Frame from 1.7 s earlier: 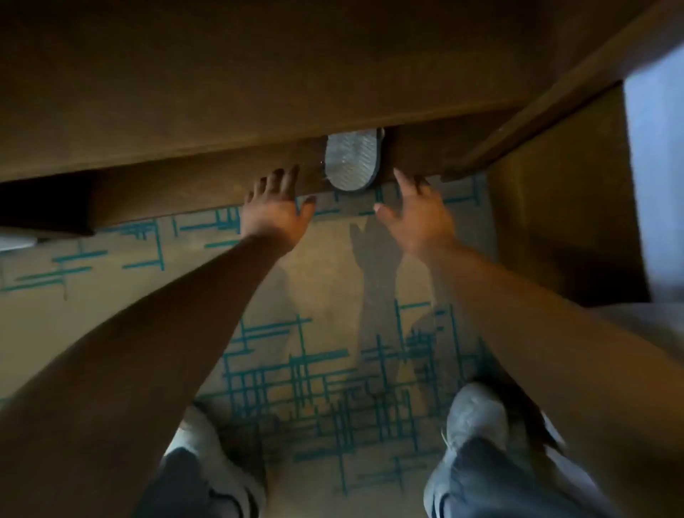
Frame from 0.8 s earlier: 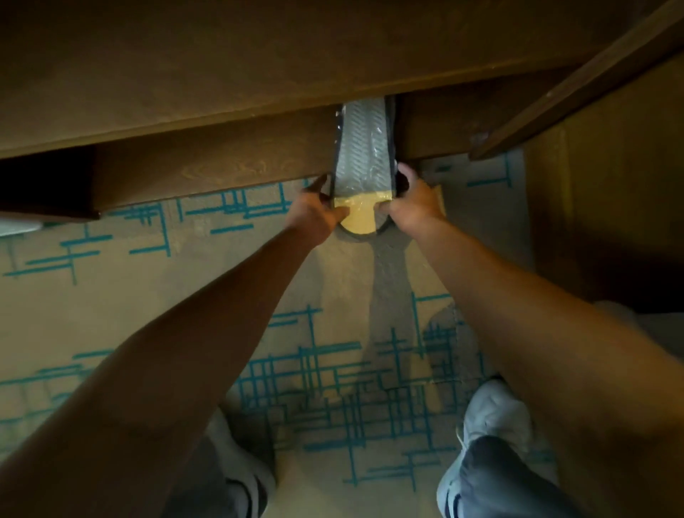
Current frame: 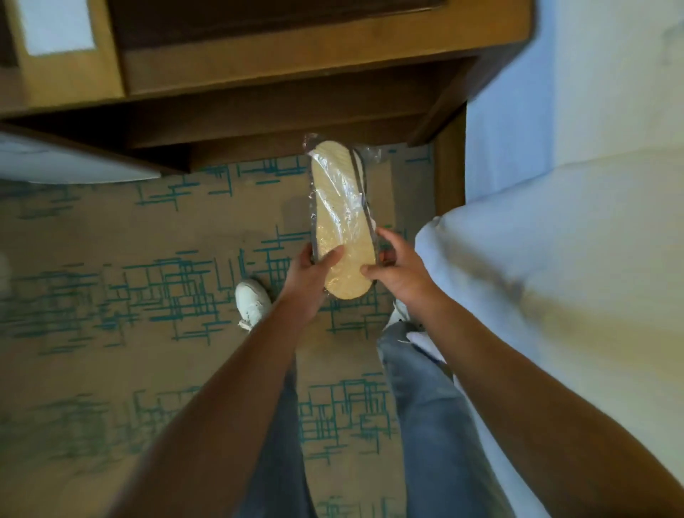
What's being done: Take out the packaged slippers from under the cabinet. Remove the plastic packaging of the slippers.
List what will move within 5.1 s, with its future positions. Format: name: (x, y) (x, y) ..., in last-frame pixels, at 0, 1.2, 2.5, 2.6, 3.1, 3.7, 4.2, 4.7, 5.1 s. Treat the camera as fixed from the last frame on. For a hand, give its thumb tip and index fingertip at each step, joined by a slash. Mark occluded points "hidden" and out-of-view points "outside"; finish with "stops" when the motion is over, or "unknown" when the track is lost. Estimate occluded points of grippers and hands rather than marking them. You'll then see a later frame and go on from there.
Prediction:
white slipper with grey trim: (342, 217) (370, 409) (349, 350) (347, 356) (331, 353) (325, 354) (327, 353) (333, 364) (331, 371)
white slipper with grey trim: (360, 198) (414, 398) (371, 346) (370, 350) hidden hidden hidden (351, 357) hidden
clear plastic wrapper: (343, 214) (377, 405) (353, 349) (351, 355) (332, 368) (340, 359) (341, 353) (333, 363) (326, 369)
left hand: (343, 250)/(336, 246) (342, 432)/(340, 418) (354, 351)/(357, 336) (353, 356)/(356, 339) (344, 356)/(343, 353) (331, 355)/(330, 348) (333, 358)/(330, 344) (338, 359)/(337, 345) (317, 353)/(332, 341)
right hand: (357, 274)/(372, 232) (381, 430)/(386, 408) (359, 365)/(358, 355) (354, 370)/(353, 359) (333, 405)/(354, 382) (385, 374)/(380, 376) (391, 370)/(402, 360) (351, 390)/(351, 374) (348, 388)/(344, 382)

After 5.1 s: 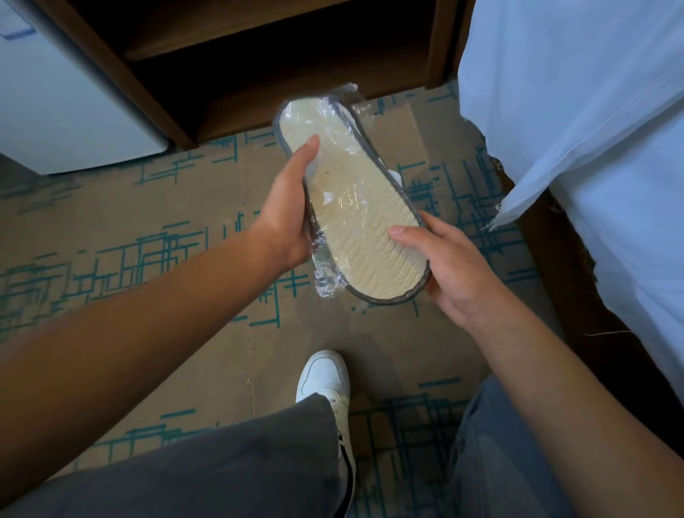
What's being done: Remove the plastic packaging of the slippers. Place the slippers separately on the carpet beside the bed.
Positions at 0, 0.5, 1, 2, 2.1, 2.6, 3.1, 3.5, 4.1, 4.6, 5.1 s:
white slipper with grey trim: (352, 201) (380, 197) (398, 154) (369, 173) (364, 171) (356, 209) (316, 216) (320, 231) (318, 203) (310, 197) (249, 221)
white slipper with grey trim: hidden hidden hidden (404, 148) (404, 147) (399, 195) (348, 202) (349, 213) (347, 183) (354, 182) (294, 201)
clear plastic wrapper: (340, 192) (296, 173) (338, 216) (326, 260) (326, 261) (406, 231) (406, 222) (395, 207) (367, 216) stops
left hand: (320, 142)/(351, 165) (304, 157)/(302, 164) (354, 204)/(359, 207) (351, 173)/(359, 171) (347, 173)/(357, 169) (340, 193)/(364, 204) (307, 205)/(316, 204) (312, 222)/(315, 219) (310, 195)/(315, 194) (317, 183)/(282, 127) (290, 244)/(239, 169)
right hand: (388, 232)/(378, 220) (421, 218)/(411, 208) (438, 202)/(427, 193) (423, 204)/(404, 211) (449, 191)/(420, 213) (398, 244)/(392, 244) (417, 220)/(423, 220) (412, 191)/(413, 201) (345, 202)/(344, 214) (339, 208)/(345, 198) (284, 231)/(289, 219)

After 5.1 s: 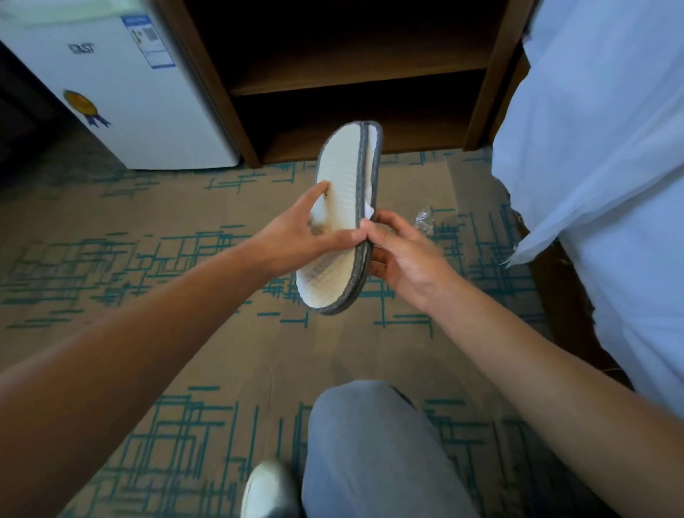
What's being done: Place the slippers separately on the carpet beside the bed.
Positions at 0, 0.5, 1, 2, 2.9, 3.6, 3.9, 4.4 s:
white slipper with grey trim: (336, 217) (418, 217) (524, 317) (492, 431) (444, 403) (447, 405) (449, 403) (465, 404)
white slipper with grey trim: (370, 208) (449, 210) (547, 342) (529, 504) (500, 490) (503, 493) stops
left hand: (366, 235)/(329, 183) (450, 239)/(431, 182) (511, 369)/(549, 293) (487, 442)/(496, 433) (435, 371)/(430, 366) (404, 416)/(424, 390) (395, 439)/(423, 386) (406, 427)/(440, 392)
right hand: (362, 226)/(362, 221) (428, 210)/(418, 213) (517, 352)/(507, 322) outside/(522, 514) (486, 511)/outside (445, 503)/(470, 464) (454, 506)/(498, 484) (450, 511)/(496, 484)

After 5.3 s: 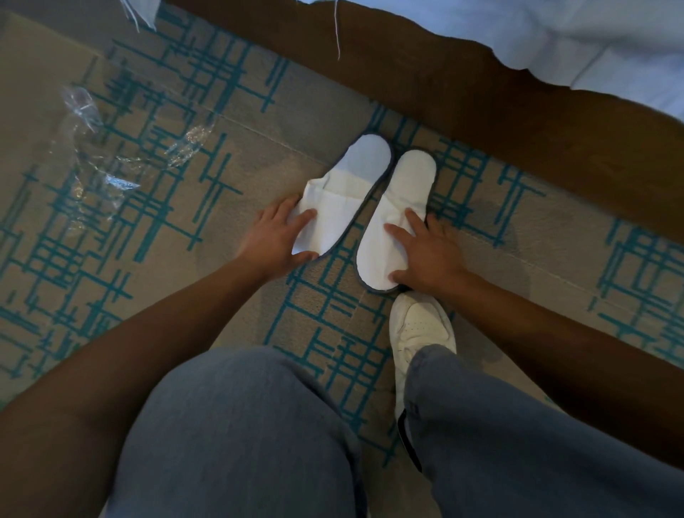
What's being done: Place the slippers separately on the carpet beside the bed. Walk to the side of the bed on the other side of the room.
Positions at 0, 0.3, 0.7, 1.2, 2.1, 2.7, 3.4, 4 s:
white slipper with grey trim: (397, 220) (387, 230) (385, 231) (384, 233) (392, 228) stops
left hand: (315, 257)/(310, 209) (316, 258)/(311, 209) (317, 262)/(312, 217) (317, 256)/(314, 214) (190, 288)/(35, 397) unknown
right hand: (389, 276)/(389, 221) (379, 284)/(378, 232) (378, 286)/(376, 233) (375, 281)/(378, 236) (652, 228)/outside unknown

